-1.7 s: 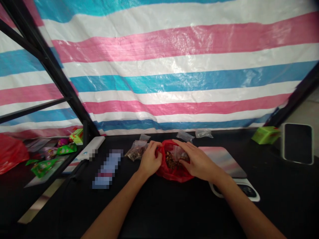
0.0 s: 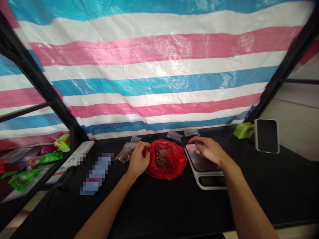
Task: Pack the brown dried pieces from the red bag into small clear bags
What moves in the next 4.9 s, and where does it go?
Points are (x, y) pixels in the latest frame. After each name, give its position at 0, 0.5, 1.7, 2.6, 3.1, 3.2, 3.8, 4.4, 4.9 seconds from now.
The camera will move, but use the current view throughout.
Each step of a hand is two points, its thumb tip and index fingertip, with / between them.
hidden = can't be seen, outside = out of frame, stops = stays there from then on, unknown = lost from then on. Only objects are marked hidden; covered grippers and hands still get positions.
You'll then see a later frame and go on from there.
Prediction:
small clear zip bag of dried pieces: (199, 151) (197, 151) (199, 150) (155, 155) (154, 154) (153, 153) (155, 154) (155, 158) (152, 154)
left hand: (146, 152)/(151, 149) (145, 150)/(149, 147) (145, 150)/(149, 149) (152, 148)/(156, 149) (151, 148)/(154, 150) (150, 147)/(154, 150) (154, 149)/(156, 151) (156, 152)/(157, 154) (148, 147)/(149, 151)
right hand: (198, 146)/(189, 144) (200, 142)/(191, 137) (197, 150)/(194, 144) (161, 147)/(159, 147) (160, 145)/(161, 142) (160, 145)/(160, 141) (160, 146)/(160, 140) (158, 149)/(156, 145) (160, 149)/(157, 142)

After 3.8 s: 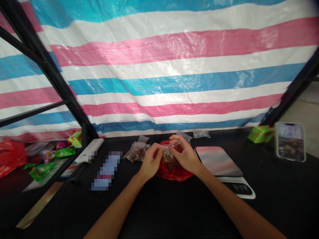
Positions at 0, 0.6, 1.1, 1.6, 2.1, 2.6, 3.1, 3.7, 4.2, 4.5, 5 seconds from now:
small clear zip bag of dried pieces: (167, 154) (168, 158) (164, 154) (142, 150) (140, 151) stops
small clear zip bag: (185, 136) (185, 136) (185, 136) (185, 136) (185, 136) (185, 136) (184, 134) (151, 145) (161, 152) (159, 152) (156, 150)
red plastic bag of dried pieces: (173, 165) (173, 165) (173, 165) (173, 165) (173, 165) (173, 165) (173, 165) (173, 165) (180, 158) stops
left hand: (163, 149)/(165, 151) (165, 152)/(166, 154) (157, 146)/(158, 151) (134, 140)/(134, 140) (152, 149)/(156, 150) (165, 159)/(169, 157) (158, 151)/(159, 144) (153, 144)/(150, 137) (170, 161)/(163, 146) unknown
right hand: (169, 146)/(170, 139) (167, 149)/(166, 145) (169, 149)/(166, 142) (177, 156)/(171, 152) (178, 155)/(172, 152) (182, 149)/(177, 149) (188, 142)/(183, 139) (177, 154)/(167, 148) (179, 151)/(172, 140) (183, 154)/(172, 151) (176, 157)/(170, 152)

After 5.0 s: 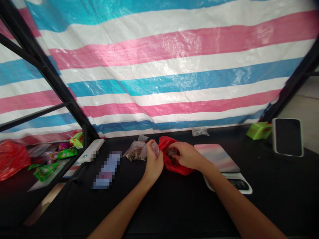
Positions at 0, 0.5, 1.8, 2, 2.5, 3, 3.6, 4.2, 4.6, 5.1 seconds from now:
small clear zip bag: (154, 149) (152, 146) (162, 152) (162, 151) (162, 151) (162, 151) (154, 147) (157, 151) stops
small clear plastic scoop cup: (173, 152) (172, 150) (168, 148) (167, 147) (166, 147) (168, 146) (171, 142) (171, 147) (170, 151) (169, 154)
left hand: (160, 151)/(155, 141) (159, 149)/(152, 140) (166, 154)/(164, 147) (168, 153)/(165, 148) (168, 153)/(166, 147) (165, 152)/(165, 142) (158, 144)/(156, 140) (163, 154)/(157, 148) (161, 152)/(157, 147) (162, 152)/(159, 149)
right hand: (175, 155)/(169, 150) (175, 156)/(168, 147) (172, 152)/(163, 145) (171, 150)/(162, 144) (172, 152)/(161, 141) (172, 151)/(162, 141) (174, 144)/(166, 137) (174, 151)/(167, 147) (172, 154)/(168, 149) (172, 156)/(165, 151)

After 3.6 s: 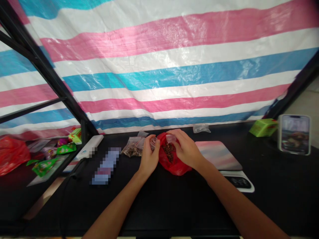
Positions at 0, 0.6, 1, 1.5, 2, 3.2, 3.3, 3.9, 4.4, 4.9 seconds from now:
small clear zip bag: (153, 143) (157, 148) (154, 147) (155, 147) (156, 147) (154, 148) (156, 150) (151, 148) (152, 146) (159, 149)
small clear plastic scoop cup: (171, 139) (171, 144) (170, 148) (169, 150) (171, 147) (171, 147) (172, 149) (169, 155) (168, 151) (166, 144)
left hand: (158, 140)/(156, 136) (163, 151)/(157, 144) (161, 149)/(156, 143) (162, 149)/(158, 146) (160, 146)/(156, 138) (159, 145)/(153, 140) (160, 148)/(155, 141) (160, 152)/(151, 140) (159, 149)/(151, 138) (166, 149)/(159, 137)
right hand: (174, 141)/(166, 134) (174, 148)/(167, 144) (172, 150)/(168, 146) (172, 153)/(165, 147) (173, 150)/(168, 144) (177, 148)/(172, 144) (178, 149)/(173, 146) (175, 157)/(169, 151) (175, 155)/(169, 150) (172, 148)/(162, 140)

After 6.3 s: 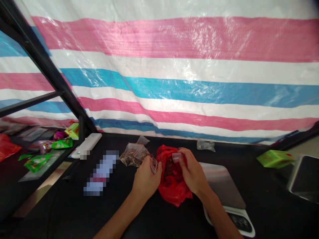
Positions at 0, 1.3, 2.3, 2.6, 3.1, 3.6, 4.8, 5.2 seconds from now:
small clear zip bag: (154, 165) (154, 165) (154, 165) (161, 171) (154, 166) (152, 163) (156, 164) (158, 167)
small clear plastic scoop cup: (177, 157) (171, 167) (174, 158) (177, 168) (175, 168) (170, 166) (170, 162) (165, 164)
left hand: (159, 163)/(154, 167) (161, 169)/(159, 166) (160, 162)/(157, 166) (163, 175)/(161, 172) (160, 166)/(157, 166) (161, 164)/(158, 164) (160, 162)/(159, 164) (165, 168)/(164, 164)
right hand: (181, 158)/(177, 153) (178, 170)/(169, 164) (179, 161)/(171, 153) (184, 168)/(173, 164) (182, 173)/(171, 167) (176, 171)/(171, 163) (173, 167)/(171, 160) (170, 167)/(165, 161)

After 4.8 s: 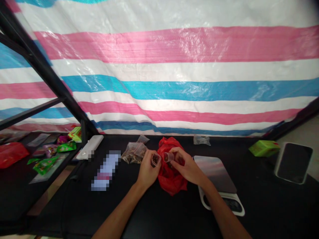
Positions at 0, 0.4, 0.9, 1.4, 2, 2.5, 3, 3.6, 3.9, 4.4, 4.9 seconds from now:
small clear zip bag: (156, 160) (158, 163) (152, 159) (154, 161) (154, 167) (153, 168) (153, 158) (158, 163) (159, 164) (154, 162) (167, 159)
small clear plastic scoop cup: (168, 157) (164, 159) (173, 154) (176, 158) (174, 159) (171, 159) (172, 156) (165, 159) (171, 153) (167, 161) (168, 162)
left hand: (159, 158)/(159, 159) (164, 163)/(163, 160) (156, 156)/(154, 156) (160, 164)/(157, 160) (158, 159)/(156, 157) (159, 161)/(159, 157) (161, 159)/(157, 157) (167, 164)/(163, 160) (167, 163)/(163, 162) (161, 160)/(155, 156) (165, 167)/(161, 151)
right hand: (172, 162)/(170, 155) (168, 161)/(164, 156) (177, 156)/(172, 151) (182, 159)/(173, 154) (182, 162)/(174, 156) (176, 163)/(172, 157) (176, 160)/(171, 154) (170, 162)/(163, 156) (176, 157)/(171, 148) (172, 161)/(167, 153) (179, 163)/(176, 161)

